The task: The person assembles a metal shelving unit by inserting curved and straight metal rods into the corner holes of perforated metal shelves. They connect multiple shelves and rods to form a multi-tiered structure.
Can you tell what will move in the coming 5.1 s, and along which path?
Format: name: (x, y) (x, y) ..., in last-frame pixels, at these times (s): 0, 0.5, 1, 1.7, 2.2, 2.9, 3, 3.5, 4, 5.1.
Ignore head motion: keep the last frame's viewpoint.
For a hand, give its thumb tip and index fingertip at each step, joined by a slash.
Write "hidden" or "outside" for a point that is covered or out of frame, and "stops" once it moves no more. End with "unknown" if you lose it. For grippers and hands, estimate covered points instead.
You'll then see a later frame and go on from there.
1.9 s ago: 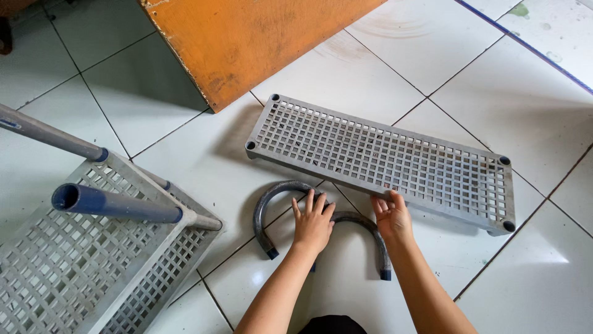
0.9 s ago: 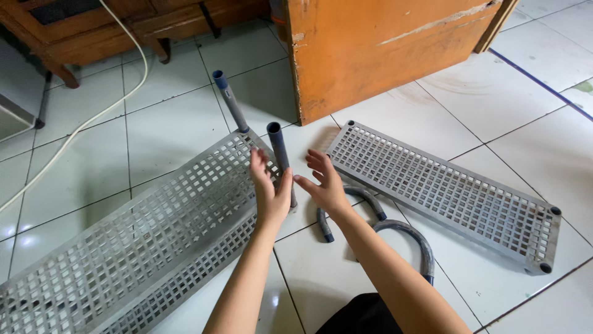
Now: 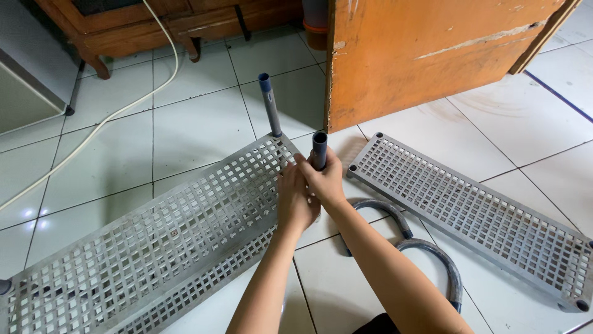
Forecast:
straight gray rod with blue ends: (319, 158) (313, 146) (364, 182) (361, 211) (364, 223) (357, 235) stops
straight gray rod with blue ends and sticker: (271, 105) (271, 105) (271, 105) (271, 105) (271, 105) (271, 105) (271, 105) (272, 102) (271, 104) (360, 122)
left hand: (312, 192)/(308, 166) (326, 190)/(308, 167) (345, 230)/(349, 214) (354, 250)/(346, 225) (365, 257)/(350, 234) (328, 171)/(315, 150) (294, 144)/(272, 126) (279, 117)/(274, 112) (277, 118)/(270, 107) (361, 152)/(348, 127)
right hand: (299, 158)/(311, 164) (292, 152)/(308, 160) (360, 176)/(361, 176) (360, 207)/(372, 195) (361, 219)/(370, 207) (338, 149)/(341, 139) (313, 138)/(318, 123) (278, 123)/(278, 116) (268, 126)/(271, 118) (350, 133)/(356, 133)

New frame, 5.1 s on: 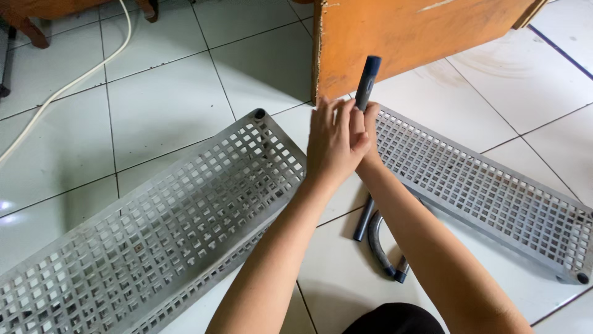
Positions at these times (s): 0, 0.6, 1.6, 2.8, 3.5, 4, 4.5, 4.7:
straight gray rod with blue ends and sticker: (363, 95) (367, 206) stops
straight gray rod with blue ends: hidden hidden outside outside outside (184, 244) (357, 202) (366, 216)
left hand: (366, 132)/(350, 102) (351, 207)/(346, 205) (268, 276)/(244, 250) outside outside (216, 277)/(197, 252) (354, 234)/(339, 211) (347, 240)/(335, 217)
right hand: (349, 108)/(355, 107) (349, 198)/(364, 187) (296, 251)/(295, 246) outside outside (194, 245)/(200, 218) (351, 203)/(367, 184) (342, 212)/(349, 199)

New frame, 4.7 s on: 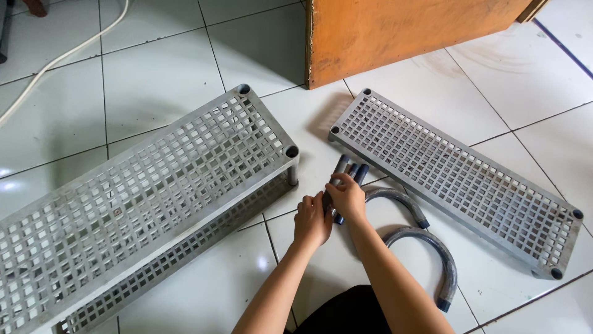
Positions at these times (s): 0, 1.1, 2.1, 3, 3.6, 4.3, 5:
straight gray rod with blue ends: outside outside outside outside outside (346, 151) (356, 206)
left hand: (330, 214)/(320, 192) (304, 208)/(301, 204) outside outside (21, 194)/(9, 181) (330, 189)/(330, 169) (338, 239)/(338, 219)
right hand: (327, 186)/(335, 175) (330, 170)/(340, 161) outside outside (14, 217)/(1, 175) (333, 169)/(356, 143) (342, 214)/(352, 199)

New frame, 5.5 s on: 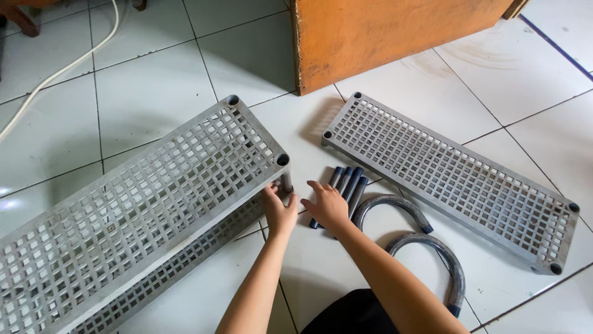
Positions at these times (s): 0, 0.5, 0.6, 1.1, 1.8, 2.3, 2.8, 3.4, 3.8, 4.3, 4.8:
perforated gray shelf with legs: (130, 213) (130, 213) (130, 213) (130, 213) (130, 216) (150, 210) (137, 217) (125, 226) (154, 196) (165, 196) (157, 200)
left hand: (293, 194)/(274, 180) (293, 178)/(282, 172) (292, 178)/(284, 174) (292, 180)/(283, 174) (254, 87)/(234, 71) (253, 92)/(240, 95) (259, 93)/(238, 82) (173, 160)/(151, 143) (15, 281)/outside outside/(21, 326) (111, 323)/(95, 323)
right hand: (304, 203)/(310, 183) (292, 190)/(294, 182) (292, 192)/(292, 182) (292, 192)/(292, 181) (274, 146)/(269, 137) (266, 149)/(261, 140) (289, 130)/(285, 119) (222, 131)/(217, 110) (43, 274)/(17, 251) outside outside

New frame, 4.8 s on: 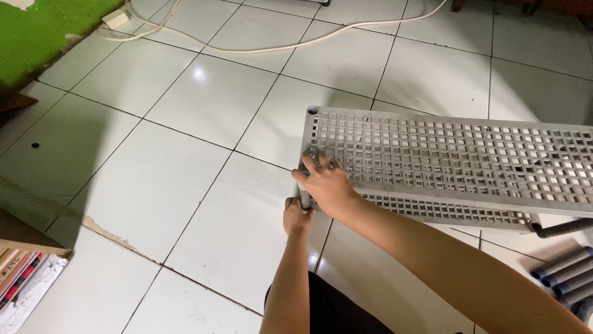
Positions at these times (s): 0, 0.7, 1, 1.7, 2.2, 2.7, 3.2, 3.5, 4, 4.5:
perforated gray shelf with legs: (449, 158) (446, 156) (445, 157) (423, 156) (419, 160) (433, 159) (474, 165) (480, 169) (542, 161) outside
left hand: (313, 211)/(303, 202) (311, 214)/(303, 202) (297, 212)/(302, 200) (307, 158)/(308, 151) (301, 166)/(299, 164) (288, 138)/(286, 126) (410, 166)/(413, 144) (426, 211)/(463, 185) (437, 199)/(491, 182) outside
right hand: (319, 194)/(296, 171) (319, 182)/(301, 169) (314, 193)/(295, 167) (303, 116)/(319, 109) (299, 130)/(310, 135) (305, 122)/(317, 113) (405, 123)/(409, 113) (446, 122)/(446, 118) (485, 115)/(482, 120) outside

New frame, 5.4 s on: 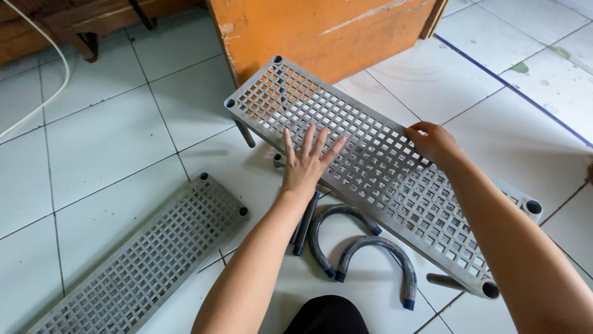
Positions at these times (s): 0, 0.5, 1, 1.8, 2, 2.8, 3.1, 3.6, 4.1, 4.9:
perforated gray shelf with legs: (366, 162) (371, 165) (375, 171) (244, 237) (244, 237) (244, 237) (244, 237) (353, 193) (349, 177) (189, 251)
flat perforated gray shelf: (134, 264) (134, 264) (134, 264) (134, 264) (147, 282) (150, 284) (124, 302) (126, 295) stops
left hand: (309, 164)/(343, 136) (312, 162)/(340, 135) (304, 175)/(327, 145) (192, 294)/(186, 257) (165, 320)/(164, 292) (161, 318)/(160, 312) (187, 282)/(181, 282) (295, 201)/(282, 188) (312, 158)/(321, 158) (216, 219)/(233, 198)
right hand: (407, 132)/(410, 132) (411, 147)/(414, 148) (411, 152)/(419, 152) (225, 254)/(226, 233) (196, 291)/(192, 268) (207, 284)/(195, 273) (228, 242)/(221, 225) (372, 140)/(381, 124) (401, 145)/(404, 151) (343, 96)/(345, 97)

